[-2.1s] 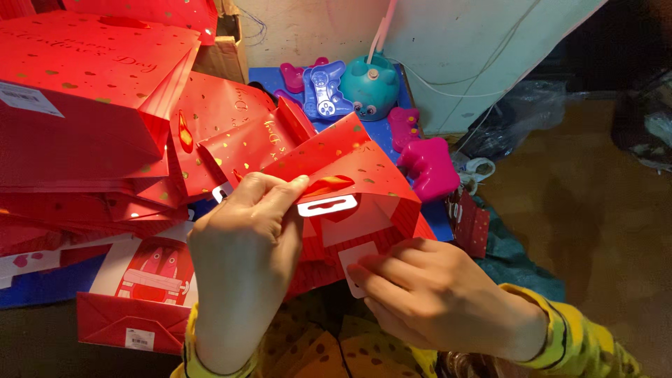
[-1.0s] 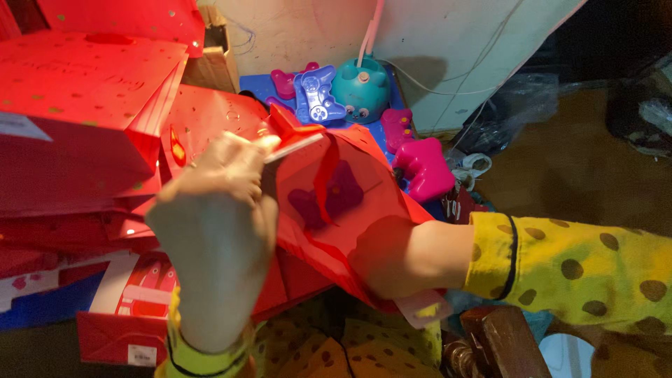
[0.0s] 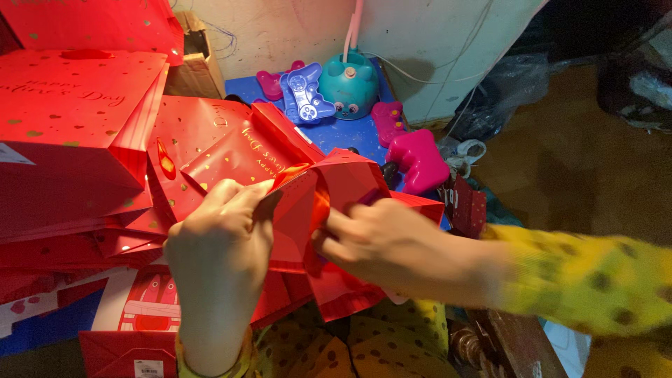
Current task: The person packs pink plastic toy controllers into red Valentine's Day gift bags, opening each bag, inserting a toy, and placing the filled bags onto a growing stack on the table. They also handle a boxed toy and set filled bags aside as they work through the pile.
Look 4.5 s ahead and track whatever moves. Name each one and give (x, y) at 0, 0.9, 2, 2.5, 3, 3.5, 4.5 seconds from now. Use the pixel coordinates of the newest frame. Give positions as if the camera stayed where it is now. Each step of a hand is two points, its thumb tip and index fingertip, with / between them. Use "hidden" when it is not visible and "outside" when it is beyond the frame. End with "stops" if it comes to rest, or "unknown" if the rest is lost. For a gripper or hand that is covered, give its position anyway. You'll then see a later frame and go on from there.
red Valentine's gift bag: (331, 226) (312, 281) (326, 242) (322, 241) (336, 230) (390, 226) (314, 235)
purple toy controller: (368, 200) (338, 114) (328, 114) stops
left hand: (271, 205)/(268, 181) (239, 276)/(236, 237) (289, 276)/(259, 239) (293, 301)/(275, 245) (304, 281)/(285, 240) (396, 308)/(381, 240) (312, 267)/(252, 234)
right hand: (374, 281)/(330, 245) (339, 107)/(357, 92) (408, 222)/(441, 160) (359, 284)/(352, 245) (438, 223)/(444, 166) (475, 252)/(446, 193) (342, 266)/(330, 251)

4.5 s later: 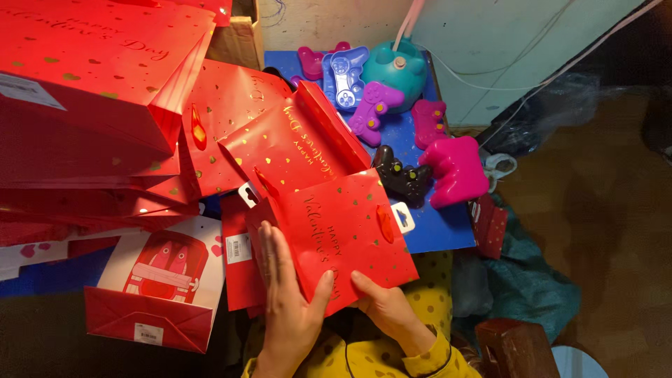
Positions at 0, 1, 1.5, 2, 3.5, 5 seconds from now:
red Valentine's gift bag: (338, 239) (331, 248) (268, 277) (305, 248) (259, 225) (259, 225)
red Valentine's gift bag: (296, 142) (296, 142) (292, 141) (354, 102) (358, 265) (345, 315)
left hand: (330, 272)/(272, 227) (310, 310)/(317, 270) (256, 322)/(256, 308) (304, 290)/(318, 271) (348, 316)/(336, 270) (354, 275)/(374, 267)
right hand: (358, 272)/(346, 254) (407, 298)/(376, 262) (293, 219)/(291, 180) (397, 146)/(401, 124) (393, 249)/(389, 247) (297, 287)/(295, 273)

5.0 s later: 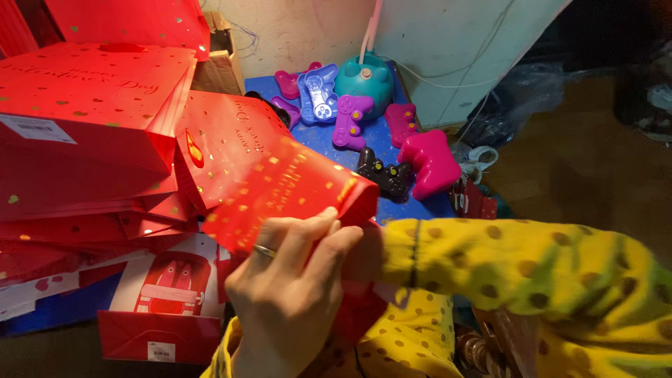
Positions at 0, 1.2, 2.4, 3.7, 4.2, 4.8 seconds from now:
red Valentine's gift bag: (294, 205) (314, 224) (340, 233) (301, 247) (298, 245) (290, 241)
black toy controller: hidden (449, 175) (380, 168) (365, 163) stops
left hand: (333, 240)/(348, 228) (383, 276)/(386, 255) (296, 228)/(275, 198) (300, 289)/(298, 264) (276, 275)/(262, 257) (339, 285)/(299, 243)
right hand: (295, 278)/(292, 267) (475, 193)/(464, 167) (393, 174)/(407, 148) (299, 222)/(290, 201) (333, 248)/(325, 223) (321, 235)/(308, 212)

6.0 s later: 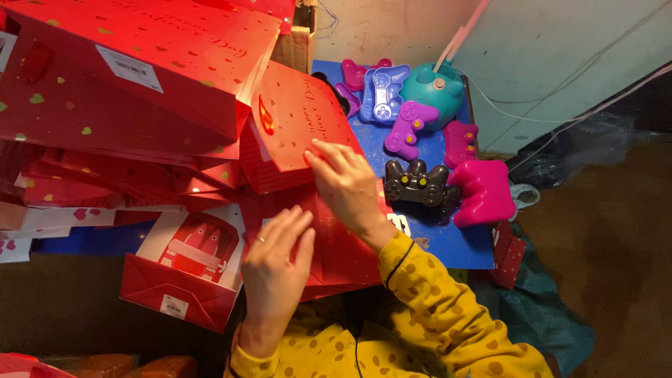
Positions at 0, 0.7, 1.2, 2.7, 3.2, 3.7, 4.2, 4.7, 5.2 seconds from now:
red Valentine's gift bag: (299, 126) (340, 140) (381, 172) (418, 219) (391, 234) (413, 244) (400, 247) (389, 235) (369, 232)
black toy controller: hidden hidden hidden hidden hidden hidden (382, 246) (386, 254) (389, 260)
left hand: (309, 233)/(305, 215) (260, 188)/(255, 144) (340, 234)/(268, 172) (370, 235)/(412, 208) (281, 240)/(323, 198) (381, 264)/(371, 246) (341, 229)/(357, 202) (381, 228)/(384, 217) (314, 195)/(330, 166)
right hand: (316, 171)/(308, 153) (416, 139)/(409, 133) (458, 213)/(464, 206) (446, 249)/(460, 232) (412, 298)/(411, 265) (385, 329)/(411, 313) (385, 284)/(383, 272) (350, 245)/(344, 235) (433, 297)/(417, 272)

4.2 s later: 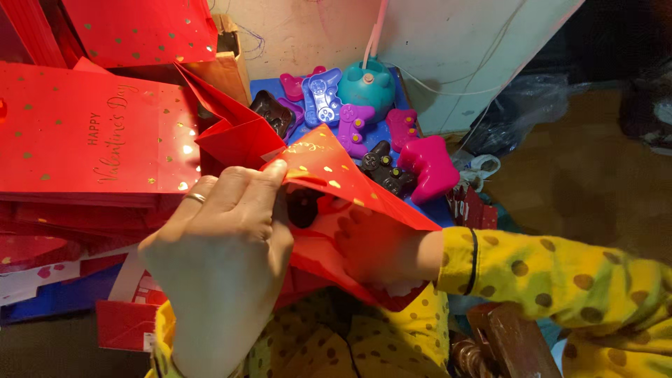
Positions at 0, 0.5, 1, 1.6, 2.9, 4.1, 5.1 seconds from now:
red Valentine's gift bag: (341, 215) (344, 212) (302, 190) (313, 217) (320, 243) (281, 224) (295, 232)
black toy controller: (303, 207) (319, 216) (330, 223) (379, 167) (368, 150) stops
left hand: (267, 201)/(273, 174) (314, 199)/(314, 188) (252, 185)/(259, 156) (209, 226)/(227, 187) (290, 222)/(284, 196) (276, 298)/(269, 277) (328, 258)/(303, 224)
right hand: (350, 260)/(349, 251) (315, 235)/(309, 227) (381, 254)/(359, 233) (390, 154)/(389, 157) (356, 207)/(353, 170) (359, 212)/(351, 193) (275, 146)/(268, 118)

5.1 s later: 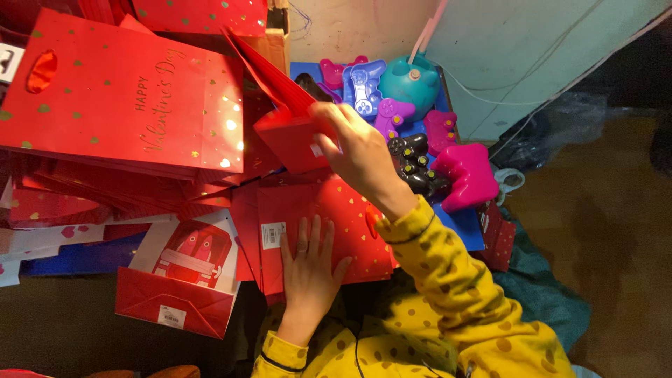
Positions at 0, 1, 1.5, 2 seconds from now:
red Valentine's gift bag: (289, 113) (319, 164) (337, 184) (348, 222)
left hand: (348, 259)/(327, 221) (289, 200)/(288, 179) (321, 224)/(320, 191) (313, 201)/(308, 190)
right hand: (315, 138)/(314, 109) (361, 202)/(371, 164) (347, 181)/(343, 137) (363, 280)/(366, 268)

